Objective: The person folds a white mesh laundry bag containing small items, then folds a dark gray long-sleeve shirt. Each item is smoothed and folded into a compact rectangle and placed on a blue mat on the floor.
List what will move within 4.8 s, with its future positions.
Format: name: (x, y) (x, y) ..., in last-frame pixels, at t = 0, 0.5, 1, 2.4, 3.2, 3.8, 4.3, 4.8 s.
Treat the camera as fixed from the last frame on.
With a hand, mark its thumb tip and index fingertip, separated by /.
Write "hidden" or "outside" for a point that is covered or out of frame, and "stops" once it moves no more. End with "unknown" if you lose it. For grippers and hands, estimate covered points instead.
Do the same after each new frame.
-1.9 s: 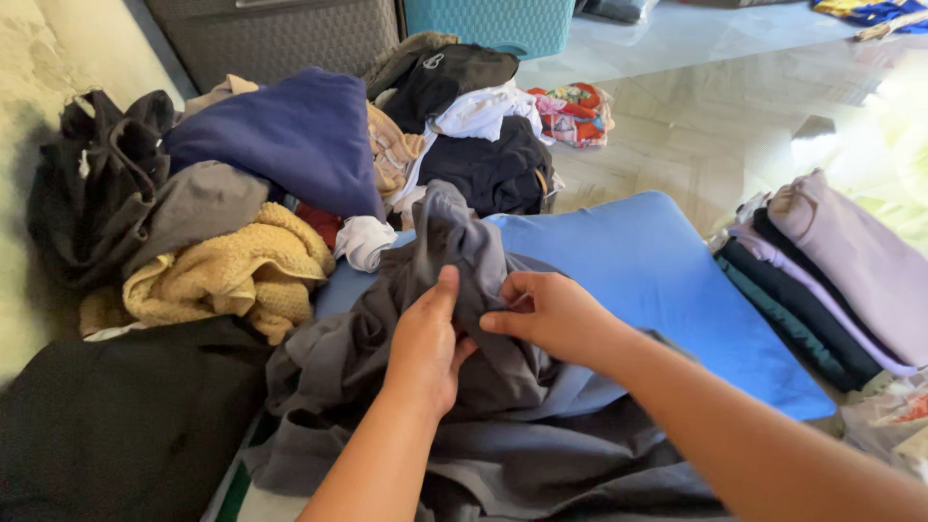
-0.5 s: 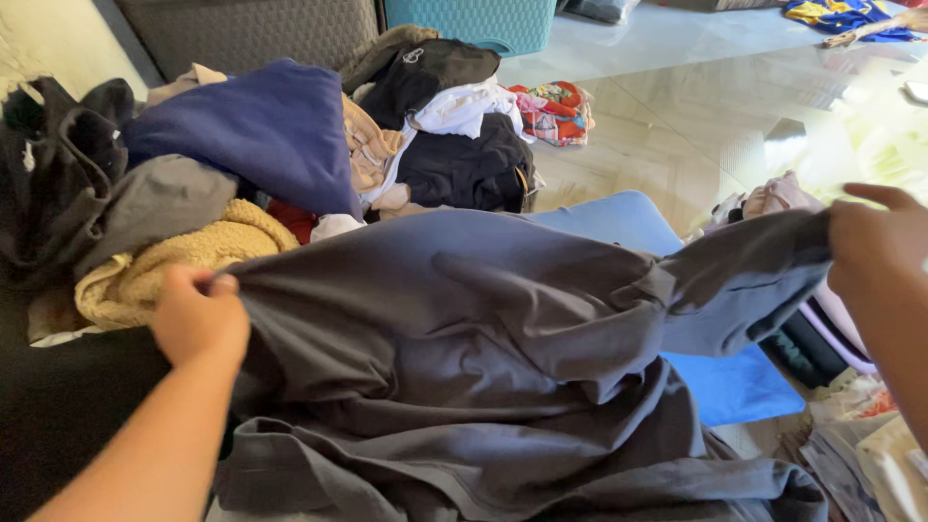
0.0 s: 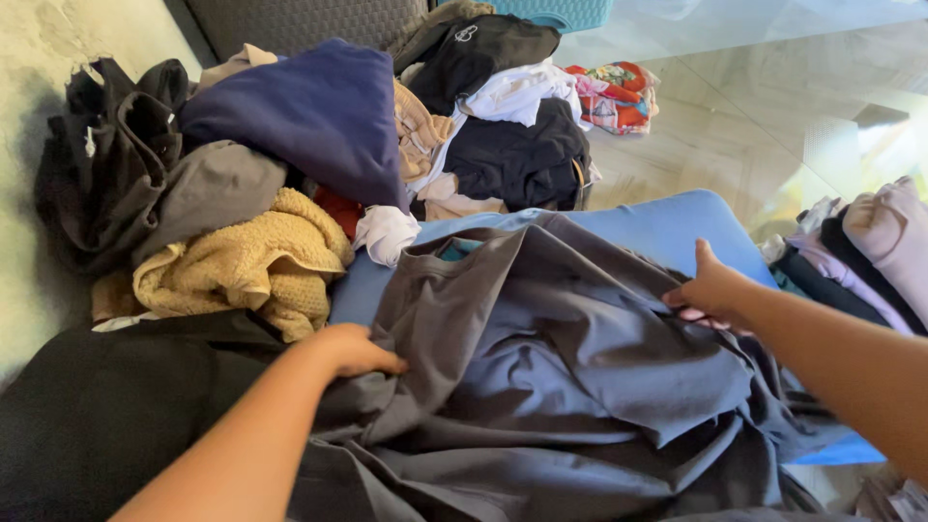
dark gray shirt: (558, 377) (530, 359) (532, 356) (511, 360) (517, 346) (554, 369) (537, 378) (563, 249)
left hand: (395, 353)/(360, 333) (243, 232)/(255, 199) (340, 284)/(336, 285) (360, 361)/(346, 363) (348, 337)/(342, 345) (305, 254)/(324, 265) (89, 163)/(151, 177) outside
right hand: (667, 301)/(689, 258) (764, 237)/(765, 227) (756, 256)/(750, 239) (642, 351)/(659, 353) (708, 336)/(709, 342) (813, 297)/(808, 308) outside/(924, 183) outside

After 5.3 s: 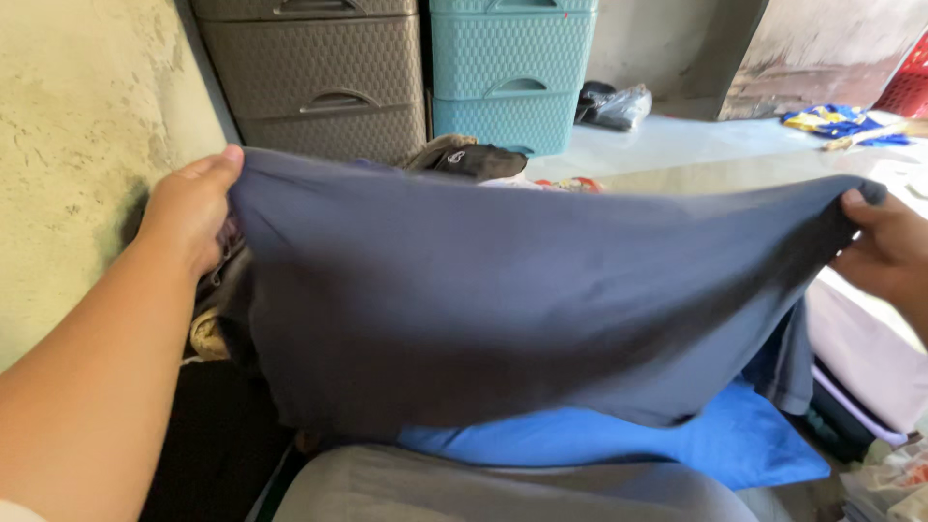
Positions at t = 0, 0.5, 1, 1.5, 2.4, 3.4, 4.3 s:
dark gray shirt: (522, 297) (517, 279) (533, 335) (497, 277) (462, 327) (562, 363) (575, 159)
left hand: (212, 142)/(235, 148) (159, 145)/(174, 139) (421, 186)/(410, 177) (488, 87)/(499, 83) (421, 268)/(429, 244) (466, 417)/(478, 412) (412, 192)/(412, 170)
right hand: (860, 183)/(834, 172) (879, 194)/(859, 189) (677, 190)/(658, 204) (614, 242)/(633, 182) (608, 262)/(593, 279) (683, 394)/(678, 398) (824, 125)/(801, 103)

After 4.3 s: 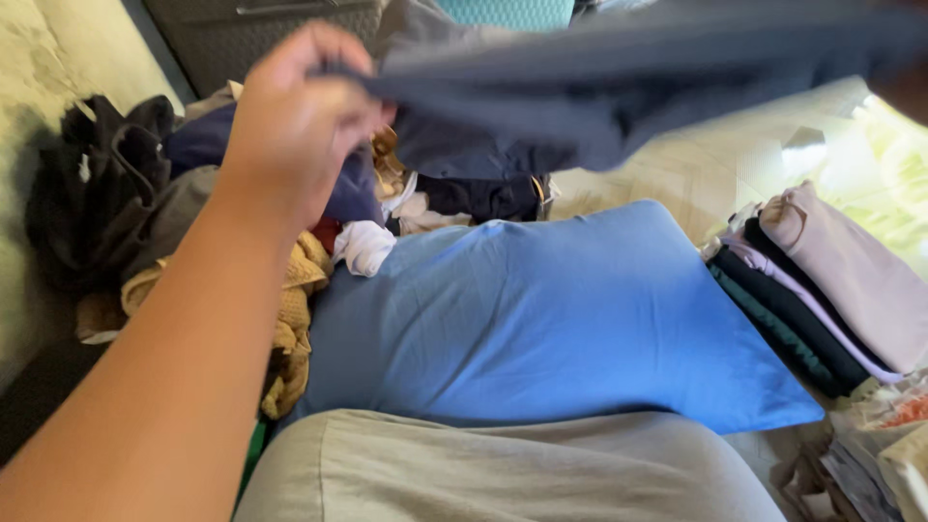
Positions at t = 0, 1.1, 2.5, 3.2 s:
dark gray shirt: (580, 80) (530, 316) (509, 295) (516, 313)
left hand: (366, 130)/(362, 98) (385, 266)/(384, 262) (366, 271)/(365, 244) (360, 298)/(327, 288)
right hand: (904, 30)/(874, 0) (449, 239)/(447, 233) (402, 201)/(401, 198) (384, 197)/(364, 204)

